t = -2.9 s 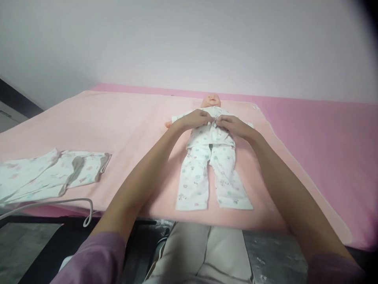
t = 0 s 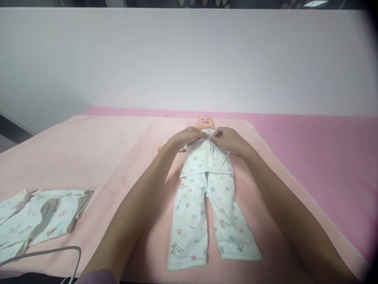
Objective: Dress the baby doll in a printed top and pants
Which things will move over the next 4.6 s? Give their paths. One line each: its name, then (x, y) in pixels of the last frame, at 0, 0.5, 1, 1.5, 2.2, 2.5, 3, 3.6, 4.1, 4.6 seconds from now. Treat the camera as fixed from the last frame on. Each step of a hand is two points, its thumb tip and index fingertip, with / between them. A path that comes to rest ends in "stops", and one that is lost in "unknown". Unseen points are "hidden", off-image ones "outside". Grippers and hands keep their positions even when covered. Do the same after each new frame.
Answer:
white printed baby top: (207, 153) (204, 154) (206, 152) (207, 155) (206, 154) (207, 153) (206, 145) (207, 144) (207, 149) (207, 149)
white printed baby pants: (209, 215) (209, 215) (209, 215) (209, 215) (209, 215) (209, 215) (209, 215) (209, 215) (209, 203) (214, 221)
right hand: (210, 140)/(214, 142) (209, 142)/(211, 146) (208, 130)/(212, 131) (207, 131)/(209, 133) (209, 129)/(213, 133) (213, 131)/(214, 130) (220, 163)/(222, 164) (243, 157)/(244, 152) (217, 154)/(222, 154) (218, 194)/(223, 174)

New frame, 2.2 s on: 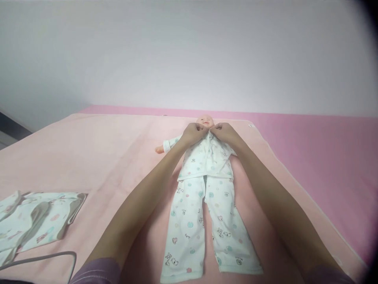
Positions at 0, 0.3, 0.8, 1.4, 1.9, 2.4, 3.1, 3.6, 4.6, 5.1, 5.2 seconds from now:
white printed baby top: (206, 155) (207, 154) (206, 146) (207, 144) (207, 150) stops
white printed baby pants: (207, 221) (207, 221) (207, 221) (207, 221) (207, 213) (212, 238) (216, 275) (213, 283) outside hidden hidden
left hand: (208, 129)/(199, 134) (207, 132)/(204, 134) (198, 166)/(194, 167) (172, 150)/(172, 148) (200, 152)/(191, 154) (200, 203)/(189, 187) (205, 242)/(194, 193) (199, 253)/(192, 209) outside unknown
right hand: (209, 130)/(213, 134) (214, 132)/(215, 131) (220, 167)/(222, 168) (245, 160)/(245, 154) (217, 156)/(222, 156) (217, 200)/(223, 179) (226, 247)/(220, 185) (224, 254)/(221, 205) outside unknown

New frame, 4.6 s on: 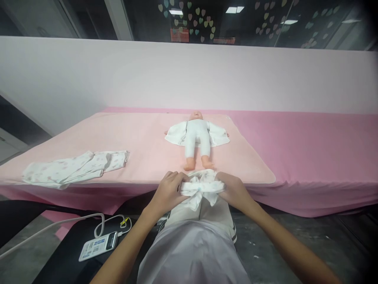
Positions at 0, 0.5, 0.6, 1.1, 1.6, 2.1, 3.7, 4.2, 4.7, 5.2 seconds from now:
white printed baby pants: (202, 188) hidden hidden (216, 198) (221, 205) hidden (121, 116) (123, 138) stops
left hand: (193, 190)/(186, 183) (198, 137)/(188, 146) (201, 121)/(190, 131) (198, 138)/(195, 127) (201, 138)/(188, 134) (235, 126)/(218, 125) unknown
right hand: (215, 185)/(220, 187) (249, 159)/(247, 147) (257, 130)/(253, 136) (238, 152)/(256, 153) (245, 139)/(250, 139) (237, 141)/(244, 131) (153, 131)/(158, 133) (176, 138)/(176, 133) (186, 128)/(188, 123) (184, 129)/(187, 124)

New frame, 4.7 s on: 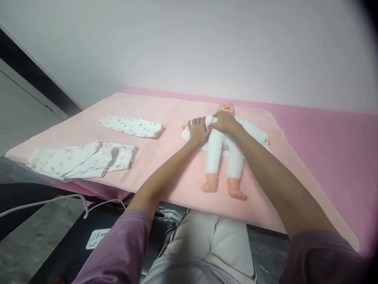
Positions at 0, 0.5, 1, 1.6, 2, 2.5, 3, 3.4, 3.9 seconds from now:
baby doll: (225, 136) (225, 134) (236, 133) (229, 133) (229, 139) (225, 136) (222, 136) (221, 134) (218, 133)
white printed baby top: (227, 134) (228, 134) (219, 138) (226, 140) (226, 141) (224, 142) (226, 140) (227, 141) (232, 143)
left hand: (210, 126)/(207, 118) (203, 125)/(204, 118) (201, 124)/(203, 127) (215, 123)/(217, 123) (246, 133)/(244, 123) (241, 127)/(239, 117) (237, 122)/(233, 114) (234, 123)/(234, 115) (229, 116)/(226, 108)
right hand: (211, 125)/(214, 117) (208, 126)/(212, 118) (231, 117)/(234, 112) (242, 125)/(239, 120) (247, 134)/(246, 127) (256, 133)/(254, 130) (258, 134)/(254, 134) (252, 136)/(252, 139) (255, 136)/(257, 137)

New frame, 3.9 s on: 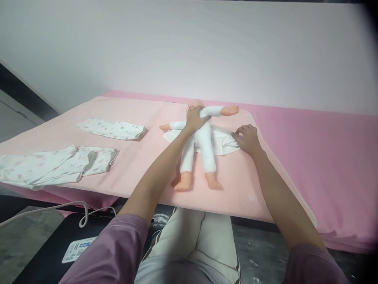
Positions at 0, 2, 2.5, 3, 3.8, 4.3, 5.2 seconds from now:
baby doll: (199, 133) (336, 158) stops
white printed baby top: (214, 142) (197, 138) (201, 137) (207, 136) (205, 142) (208, 149) (222, 137)
left hand: (208, 117)/(205, 109) (291, 137)/(288, 134) (212, 147)/(212, 145) (174, 139)/(167, 141) (186, 133)/(188, 132) (200, 127)/(199, 124) (206, 99)/(204, 96)

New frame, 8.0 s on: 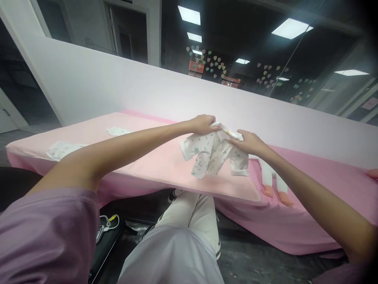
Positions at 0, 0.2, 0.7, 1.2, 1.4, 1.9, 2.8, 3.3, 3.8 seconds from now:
white printed baby top: (215, 150) (212, 151) (217, 151) (214, 149) (218, 145) (230, 140) (216, 148) (206, 157) (194, 149)
left hand: (222, 129)/(214, 127) (220, 129)/(211, 126) (221, 126)/(212, 127) (248, 116)/(235, 130) (239, 122)/(234, 123) (244, 114)/(238, 105) (196, 138)/(211, 142) (190, 149)/(192, 136) (207, 131)/(203, 132)
right hand: (227, 140)/(234, 141) (228, 145)/(236, 146) (234, 131)/(239, 139) (233, 111)/(227, 119) (237, 114)/(238, 108) (236, 119)/(233, 116) (222, 128)/(221, 127) (206, 137)/(207, 136) (198, 153)/(193, 143)

